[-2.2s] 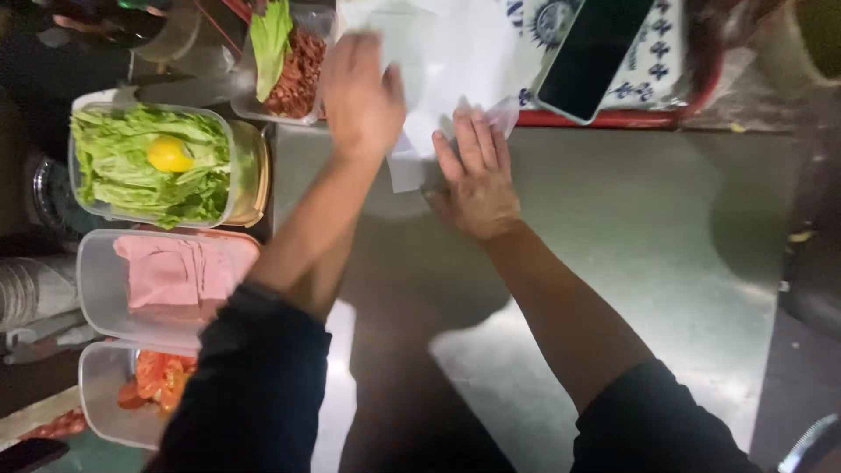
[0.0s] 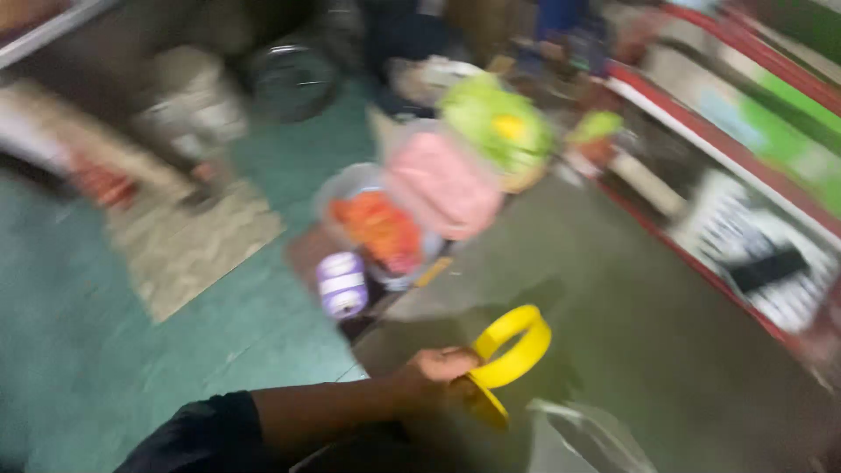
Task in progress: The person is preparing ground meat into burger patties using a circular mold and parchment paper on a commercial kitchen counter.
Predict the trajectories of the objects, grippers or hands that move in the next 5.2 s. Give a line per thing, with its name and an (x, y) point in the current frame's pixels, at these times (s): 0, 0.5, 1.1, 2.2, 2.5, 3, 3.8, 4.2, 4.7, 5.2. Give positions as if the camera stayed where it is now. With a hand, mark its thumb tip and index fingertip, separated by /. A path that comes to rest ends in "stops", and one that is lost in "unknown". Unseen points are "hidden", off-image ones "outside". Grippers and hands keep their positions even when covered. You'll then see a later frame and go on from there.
yellow ring mold: (510, 346) (203, 329) outside outside outside outside stops
yellow press disc: (484, 401) (202, 393) (13, 181) outside outside stops
stack of white parchment sheets: hidden hidden (301, 135) outside outside outside outside outside outside outside
left hand: (469, 378)/(471, 363) (166, 393)/(171, 375) outside outside outside outside outside outside outside outside

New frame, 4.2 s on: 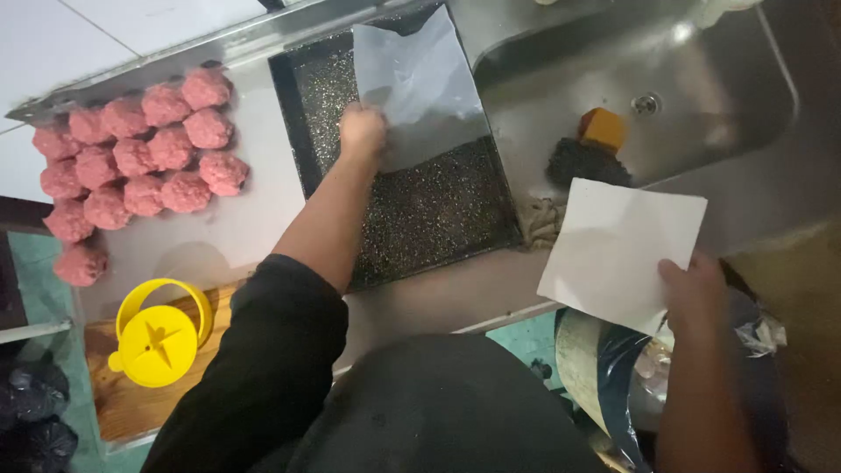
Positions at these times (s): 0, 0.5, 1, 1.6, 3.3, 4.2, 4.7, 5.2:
stack of white parchment sheets: (623, 254) (625, 260) (631, 256) (717, 296) outside (533, 404) hidden hidden
translucent parchment sheet: (420, 89) (402, 100) (412, 89) (414, 78) hidden (430, 81) stops
translucent parchment sheet: hidden hidden hidden hidden hidden (469, 269) (378, 121) (372, 105)
left hand: (377, 108)/(379, 109) (428, 108)/(418, 74) (458, 108)/(442, 69) (467, 103)/(453, 46) outside (431, 244)/(423, 237) (344, 47)/(352, 40) (379, 136)/(365, 84)
right hand: (663, 263)/(672, 255) (668, 279)/(684, 259) (674, 276)/(679, 262) (742, 315)/(740, 304) outside (578, 420)/(586, 396) unknown

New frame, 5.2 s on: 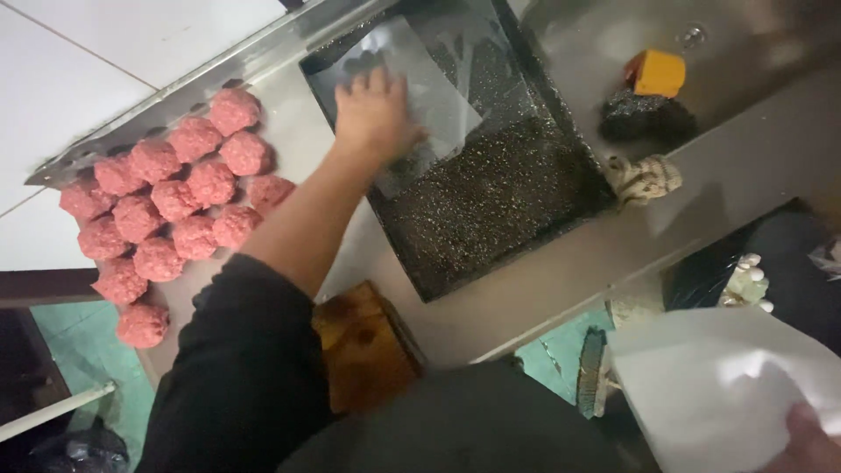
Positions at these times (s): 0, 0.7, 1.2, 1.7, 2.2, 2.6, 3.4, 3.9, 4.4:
stack of white parchment sheets: hidden (724, 380) (760, 410) (779, 441) (803, 444) (827, 454) (827, 458) (831, 452) (752, 351)
translucent parchment sheet: (405, 102) (382, 97) stops
translucent parchment sheet: hidden hidden (556, 214) (509, 162) (516, 161) (508, 157) (513, 177) (514, 168) (516, 160)
left hand: (434, 132)/(410, 80) (715, 393)/(696, 383) (501, 164)/(510, 162) (490, 112)/(482, 76) (522, 226)/(540, 189) (509, 220)/(518, 211) (542, 191)/(540, 132) (534, 183)/(536, 138) (779, 444)/(752, 418)

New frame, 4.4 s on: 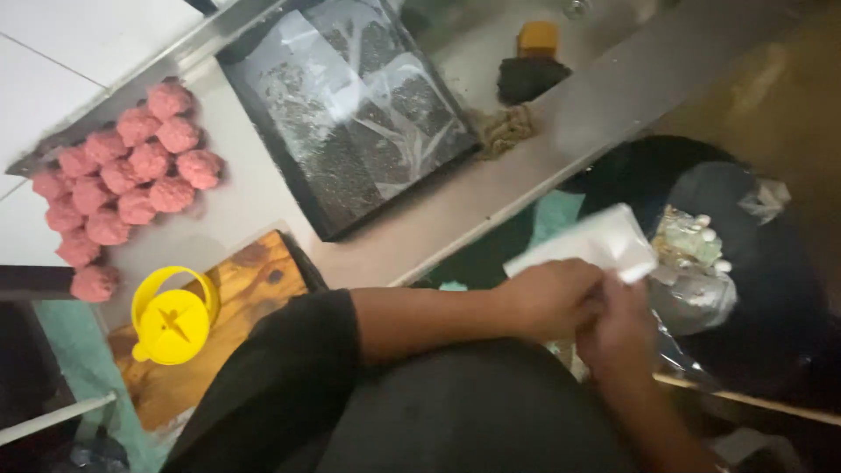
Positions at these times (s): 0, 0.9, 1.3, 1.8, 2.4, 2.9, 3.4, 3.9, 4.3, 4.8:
stack of white parchment sheets: (589, 247) (559, 153) (586, 106) (610, 106) (607, 113) (600, 116) (588, 117) (589, 108) (594, 113) (587, 117)
translucent parchment sheet: hidden hidden (532, 82) (422, 117) (332, 146) (334, 156) stops
left hand: (600, 317)/(590, 304) (564, 196)/(549, 189) (521, 95)/(511, 96) unknown
right hand: (610, 270)/(597, 262) (589, 169)/(584, 133) (632, 78)/(610, 67) (665, 93)/(665, 92) (679, 120)/(684, 110) (653, 170)/(648, 163) (652, 150)/(636, 151) (652, 145)/(641, 151) (654, 147)/(660, 135) (593, 60)/(576, 28)

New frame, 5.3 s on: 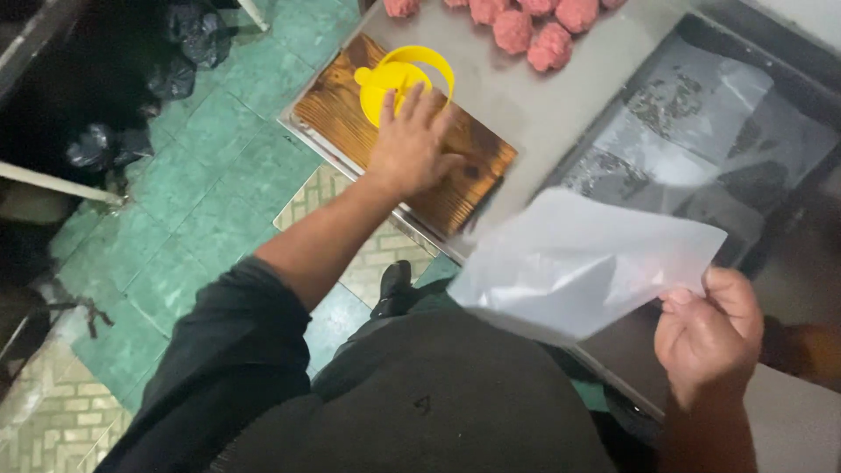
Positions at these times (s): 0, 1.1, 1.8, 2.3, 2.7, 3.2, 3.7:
yellow ring mold: (415, 81) (366, 104) (368, 78) (449, 64) (526, 127) (541, 123) (541, 123)
yellow press disc: (393, 95) (341, 73) (339, 73) (397, 36) (486, 93) (505, 87) (505, 87)
stack of white parchment sheets: (795, 420) (795, 420) (795, 420) (795, 420) (795, 420) (795, 420) (770, 444)
translucent parchment sheet: (585, 267) (446, 183) (440, 160) (412, 148) (405, 133) stops
left hand: (464, 164)/(458, 112) (343, 108)/(360, 78) (337, 114)/(353, 106) (390, 87)/(404, 77) (475, 133)/(496, 130) (587, 255)/(610, 252) (601, 340)/(618, 331)
right hand: (690, 291)/(682, 283) (484, 166)/(496, 165) (385, 191)/(394, 148) (340, 160)/(364, 118) (523, 288)/(550, 279) (703, 472)/(731, 462) (719, 465)/(716, 466)

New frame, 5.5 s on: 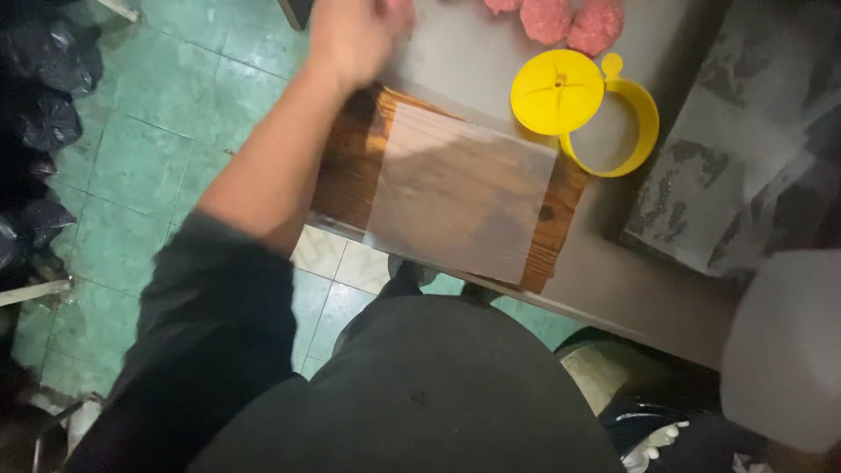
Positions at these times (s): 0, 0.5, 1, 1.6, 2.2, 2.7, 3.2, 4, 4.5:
yellow ring mold: (610, 127) (610, 127) (610, 127) (610, 127) (610, 127) (606, 135) (633, 152) (447, 225) (444, 211)
yellow press disc: (557, 92) (557, 92) (557, 92) (557, 92) (557, 92) (557, 92) (564, 111) (267, 298) (280, 254)
translucent parchment sheet: (460, 193) (468, 200) (451, 194) (431, 184) stops
translucent parchment sheet: (786, 348) hidden hidden (452, 155) (432, 172) (430, 183) stops

